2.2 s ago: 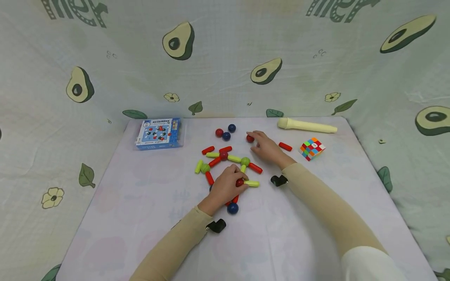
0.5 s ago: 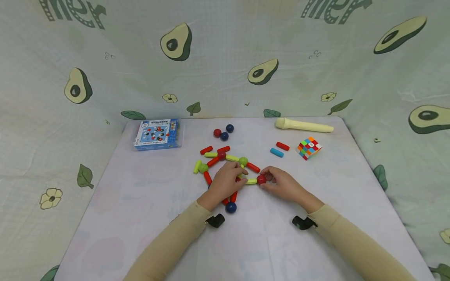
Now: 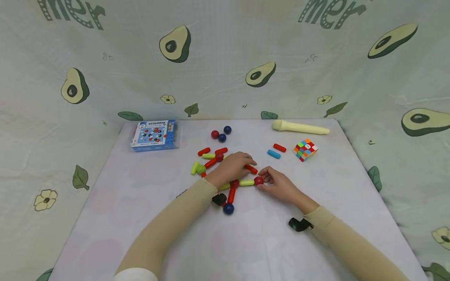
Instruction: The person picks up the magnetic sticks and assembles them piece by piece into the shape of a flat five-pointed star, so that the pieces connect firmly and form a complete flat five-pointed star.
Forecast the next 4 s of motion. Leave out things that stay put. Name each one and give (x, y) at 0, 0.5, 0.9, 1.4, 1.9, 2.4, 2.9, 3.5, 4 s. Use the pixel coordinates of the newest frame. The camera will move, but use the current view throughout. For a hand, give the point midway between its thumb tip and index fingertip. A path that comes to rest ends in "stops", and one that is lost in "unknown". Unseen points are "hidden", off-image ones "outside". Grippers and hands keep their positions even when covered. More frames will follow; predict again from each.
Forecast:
magnetic stick and ball star frame: (222, 174) (223, 175) (224, 176) (224, 176) (224, 176) (233, 171) (229, 170) (229, 171) (226, 172)
red magnetic ball: (259, 181) (260, 179) (259, 177) (259, 178) (259, 179) (260, 192) (239, 202) stops
blue magnetic stick: (274, 154) (274, 154) (274, 154) (274, 154) (274, 154) (274, 154) (274, 154) (272, 156) (262, 176)
lime green magnetic stick: (208, 156) (208, 156) (208, 156) (208, 156) (208, 156) (231, 148) (240, 150) stops
left hand: (254, 170) (253, 171) (252, 172) (251, 174) (242, 187) (244, 184) (246, 177) (255, 178) (252, 179)
right hand: (261, 183) (261, 183) (261, 182) (260, 182) (259, 183) (262, 196) (257, 193) (274, 158) (262, 179)

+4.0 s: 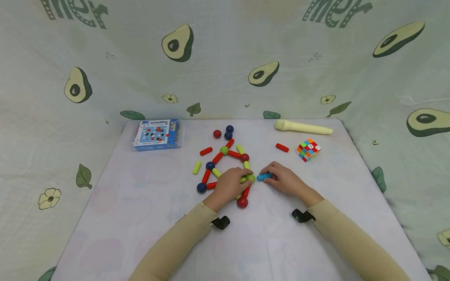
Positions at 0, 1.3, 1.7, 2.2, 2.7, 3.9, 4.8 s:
lime green magnetic stick: (240, 150) (240, 150) (240, 150) (248, 155) (256, 161) stops
right hand: (265, 180) (263, 165) (250, 155) (249, 158) (257, 163) (267, 173) (246, 141)

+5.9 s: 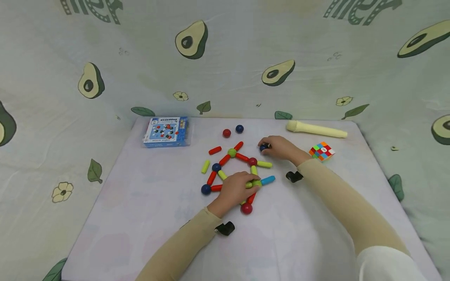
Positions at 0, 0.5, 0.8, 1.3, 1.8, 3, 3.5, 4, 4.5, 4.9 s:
magnetic stick and ball star frame: (233, 174) (235, 174) (235, 174) (236, 174) (236, 174) (237, 174) (241, 175) (240, 173) (258, 173) (261, 173)
red magnetic ball: (246, 208) (246, 208) (246, 208) (246, 208) (246, 208) (246, 208) (246, 208) (246, 208) (290, 195) (293, 193)
blue magnetic stick: (268, 180) (268, 180) (268, 180) (269, 180) (268, 178) (268, 179) (271, 176) (271, 176) (281, 158) (283, 157)
lime green magnetic stick: (264, 164) (264, 164) (264, 164) (264, 164) (264, 164) (264, 164) (264, 164) (264, 164) (271, 153) (274, 151)
dark blue magnetic ball: (264, 148) (277, 166) (276, 168) (277, 169) (277, 171) (277, 172) (278, 171) (279, 171) (283, 150) (284, 149)
left hand: (262, 186) (262, 186) (262, 186) (272, 181) (272, 180) (268, 183) (250, 169) (224, 166) (240, 182) (245, 183)
right hand: (263, 150) (277, 168) (278, 168) (279, 169) (279, 172) (278, 173) (279, 170) (260, 195) (281, 180) (269, 179)

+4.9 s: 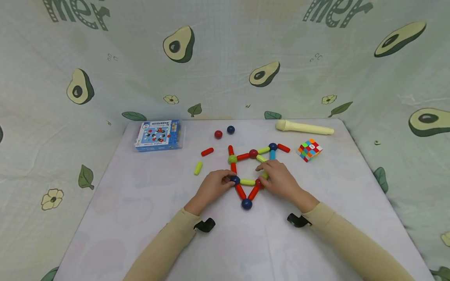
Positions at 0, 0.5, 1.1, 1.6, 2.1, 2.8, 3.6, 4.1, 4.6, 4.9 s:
lime green magnetic stick: (198, 168) (198, 168) (205, 171) (218, 180) (223, 180) stops
red magnetic stick: (231, 150) (231, 150) (231, 150) (231, 150) (231, 150) (231, 150) (228, 155) (223, 161) (222, 164) (221, 166)
left hand: (236, 182) (223, 173) (208, 172) (221, 182) (227, 183) (226, 175) (229, 158) (227, 164) (226, 167) (223, 167)
right hand: (259, 177) (238, 182) (237, 181) (237, 181) (237, 181) (235, 185) stops

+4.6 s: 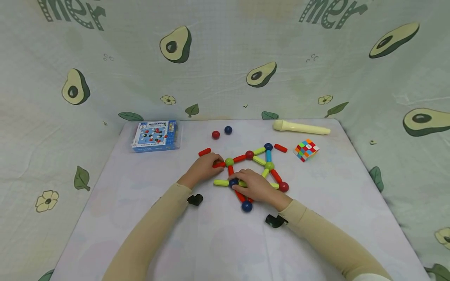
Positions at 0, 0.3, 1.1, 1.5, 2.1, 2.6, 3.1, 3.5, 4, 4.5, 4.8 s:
red magnetic ball: (215, 135) (215, 135) (215, 135) (215, 135) (217, 139) (216, 147) (208, 164) (207, 168) (206, 168) (207, 169) (208, 171)
left hand: (224, 167) (220, 167) (215, 154) (214, 137) (218, 140) (218, 148) (211, 167) (210, 170) stops
right hand: (232, 186) (232, 186) (232, 186) (232, 186) (232, 186) (232, 186) (232, 177) (223, 167) (220, 167) (225, 181) (228, 187)

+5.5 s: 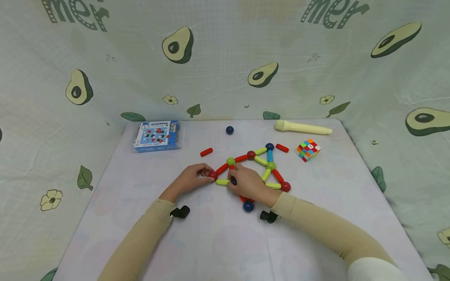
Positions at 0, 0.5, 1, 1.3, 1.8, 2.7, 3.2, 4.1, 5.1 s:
blue magnetic stick: (270, 156) (270, 156) (270, 156) (270, 156) (270, 154) (247, 150) stops
lime green magnetic stick: (261, 151) (261, 151) (261, 151) (261, 151) (261, 151) (237, 152) stops
dark blue magnetic ball: (269, 147) (269, 147) (269, 147) (269, 147) (269, 147) (239, 143) stops
lime green magnetic stick: (223, 182) (223, 183) (224, 180) (225, 181) (225, 181) (235, 200) stops
red magnetic stick: (222, 169) (222, 170) (222, 170) (222, 170) (222, 170) (224, 191) stops
red magnetic ball: (213, 176) (213, 176) (213, 176) (213, 176) (213, 177) (223, 205) stops
left hand: (214, 178) (215, 178) (215, 179) (215, 179) (216, 177) (222, 199) (222, 187) (227, 181) (226, 181)
right hand: (231, 184) (227, 187) (227, 185) (233, 179) (269, 168) (261, 159) (262, 162) (283, 146) (276, 144)

